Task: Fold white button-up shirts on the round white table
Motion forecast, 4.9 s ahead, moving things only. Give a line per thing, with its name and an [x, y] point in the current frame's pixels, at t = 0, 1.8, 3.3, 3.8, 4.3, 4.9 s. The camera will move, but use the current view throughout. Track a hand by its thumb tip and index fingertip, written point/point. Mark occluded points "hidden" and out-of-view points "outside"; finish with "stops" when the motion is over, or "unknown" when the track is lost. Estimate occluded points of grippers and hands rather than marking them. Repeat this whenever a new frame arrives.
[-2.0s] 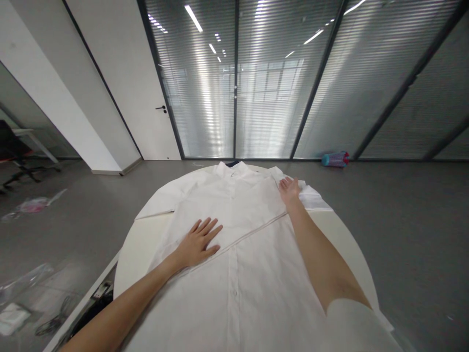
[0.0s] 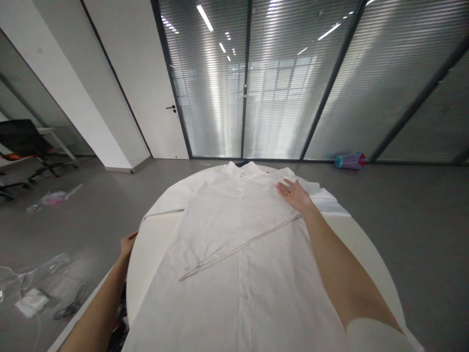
right hand: [295, 181]/[286, 180] [274, 167]/[260, 178] [322, 261]/[318, 259] [324, 261]/[320, 256] [321, 263]/[317, 258] [321, 266]/[312, 263]

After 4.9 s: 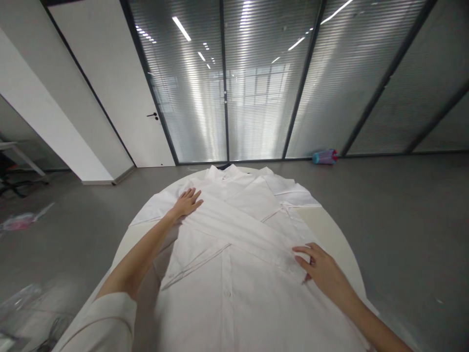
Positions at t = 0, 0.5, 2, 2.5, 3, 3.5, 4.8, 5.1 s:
left hand: [201, 201]/[199, 192] [236, 235]/[238, 212] unknown
right hand: [297, 254]/[291, 253] [239, 238]/[241, 218] [254, 255]/[256, 230] [246, 216]/[245, 212] [242, 172]/[241, 174] [239, 188]/[239, 188] [248, 187]/[246, 187] [233, 189]/[232, 189]

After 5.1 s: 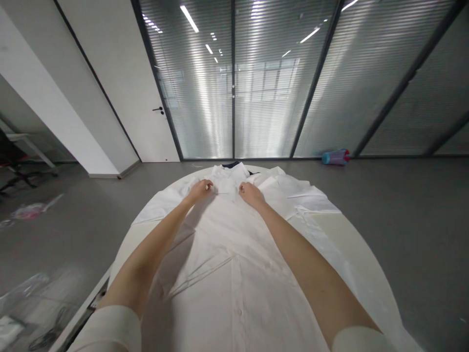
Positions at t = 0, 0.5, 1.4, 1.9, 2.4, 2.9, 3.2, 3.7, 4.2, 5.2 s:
white long-sleeved button-up shirt: [236, 254] [237, 254] [240, 256] [240, 263] [238, 265] [238, 264] [239, 265] [238, 272] [227, 275] [222, 270]
left hand: [212, 189]/[215, 188] [220, 176]/[221, 180] [348, 307]/[364, 310] [359, 340]/[372, 335] [361, 333]/[346, 317] [361, 333]/[357, 324] [363, 351]/[376, 343] outside outside [268, 350]/[272, 303]
right hand: [242, 190]/[241, 190] [249, 178]/[244, 177] [313, 185]/[313, 186] [307, 193]/[307, 195] [300, 197]/[300, 198] [300, 199]/[301, 201] [299, 200]/[300, 202] [281, 194]/[285, 194] unknown

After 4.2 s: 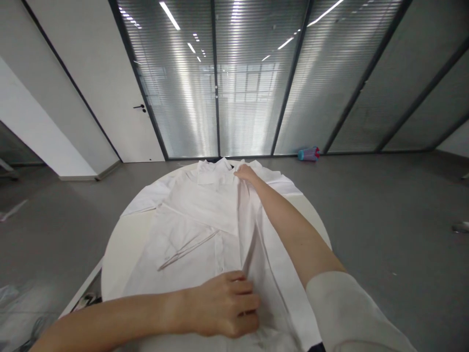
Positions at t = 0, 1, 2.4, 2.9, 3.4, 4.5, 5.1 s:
left hand: [255, 320]/[242, 320] [241, 287]/[245, 257] [255, 350]/[265, 329] [244, 330]/[246, 325] [225, 346]/[225, 340] [211, 293]/[227, 291] [162, 193]/[162, 194]

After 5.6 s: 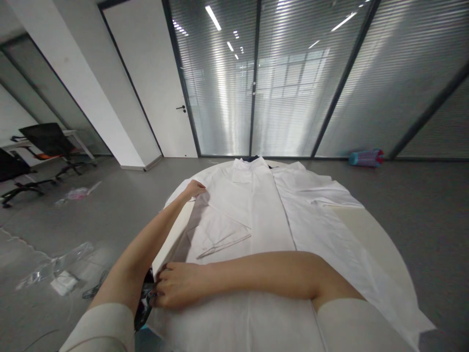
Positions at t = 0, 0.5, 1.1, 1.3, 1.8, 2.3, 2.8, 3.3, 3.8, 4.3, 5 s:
white long-sleeved button-up shirt: [238, 238] [243, 239] [257, 249] [259, 250] [257, 244] [257, 243] [257, 241] [257, 239] [259, 238] [260, 248] [262, 257]
left hand: [206, 192]/[205, 191] [214, 184]/[212, 183] [248, 176]/[247, 173] [250, 179]/[250, 175] [248, 175]/[249, 173] [251, 179]/[253, 176] [267, 203]/[269, 192] [271, 184]/[268, 174] [273, 176]/[272, 171] [276, 228]/[282, 214] outside/[296, 348]
right hand: [159, 301]/[160, 300] [182, 297]/[195, 301] [259, 342]/[269, 351] [264, 351]/[268, 351] [258, 348]/[271, 351] [253, 341]/[273, 343] [240, 334]/[254, 327] [241, 333]/[250, 327] [245, 331]/[255, 328] [247, 347]/[261, 339] [334, 333]/[301, 324]

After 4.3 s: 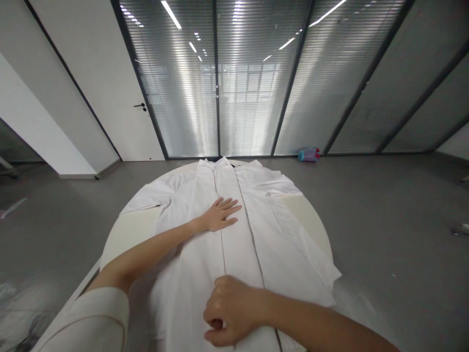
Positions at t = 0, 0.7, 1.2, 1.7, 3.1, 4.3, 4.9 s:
white long-sleeved button-up shirt: [221, 242] [219, 251] [220, 251] [220, 246] [218, 215] [219, 217] [220, 221]
left hand: [236, 221]/[241, 207] outside/[246, 325] [161, 320]/[194, 303] [171, 306]/[200, 288] [188, 229]/[180, 209] [208, 184]/[214, 178] [211, 176]/[212, 172]
right hand: [208, 341]/[221, 328] [277, 300]/[253, 302] [273, 303]/[258, 303] [266, 291]/[249, 284] [247, 235]/[250, 226] [226, 236]/[228, 216] [233, 204]/[231, 197]

